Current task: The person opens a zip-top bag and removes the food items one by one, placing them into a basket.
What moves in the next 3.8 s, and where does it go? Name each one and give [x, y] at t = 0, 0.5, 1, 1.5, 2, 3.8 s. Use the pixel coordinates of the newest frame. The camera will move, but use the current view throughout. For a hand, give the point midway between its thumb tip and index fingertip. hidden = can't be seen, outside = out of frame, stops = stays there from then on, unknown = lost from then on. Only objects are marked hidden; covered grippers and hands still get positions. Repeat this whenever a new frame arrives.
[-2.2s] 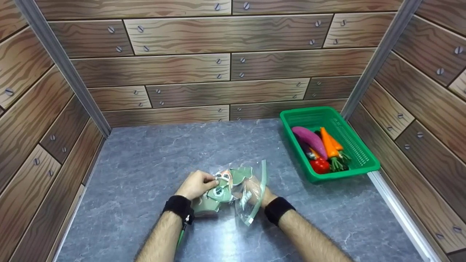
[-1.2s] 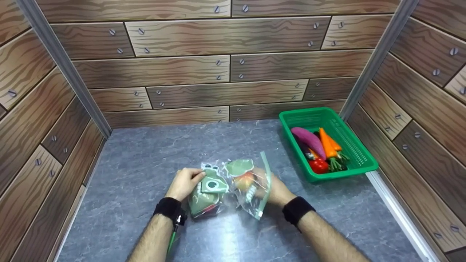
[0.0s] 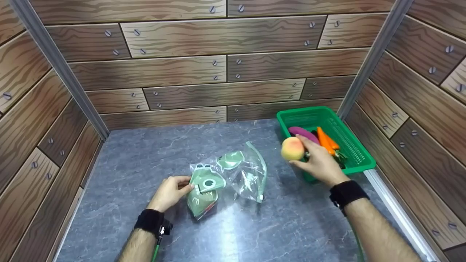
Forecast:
clear zip-top bag with green frog print: [227, 180] [225, 179] [223, 179] [223, 178] [224, 178] [234, 186]
yellow-pink peach: [293, 149] [319, 141] [346, 148] [347, 155] hidden [349, 159]
left hand: [202, 184] [201, 183] [198, 182] [199, 181] [199, 182] [211, 200]
right hand: [297, 152] [325, 144] [349, 151] [352, 158] [334, 149] [258, 191]

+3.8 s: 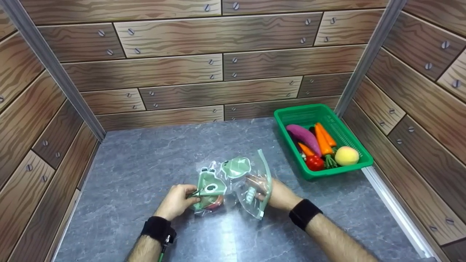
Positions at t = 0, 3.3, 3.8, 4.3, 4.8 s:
clear zip-top bag with green frog print: [232, 186] [231, 191] [216, 185] [202, 177] [196, 174]
red apple: [213, 201] hidden [253, 188] [274, 164] [298, 143]
left hand: [209, 200] [198, 184] [183, 182] [171, 183] [166, 186]

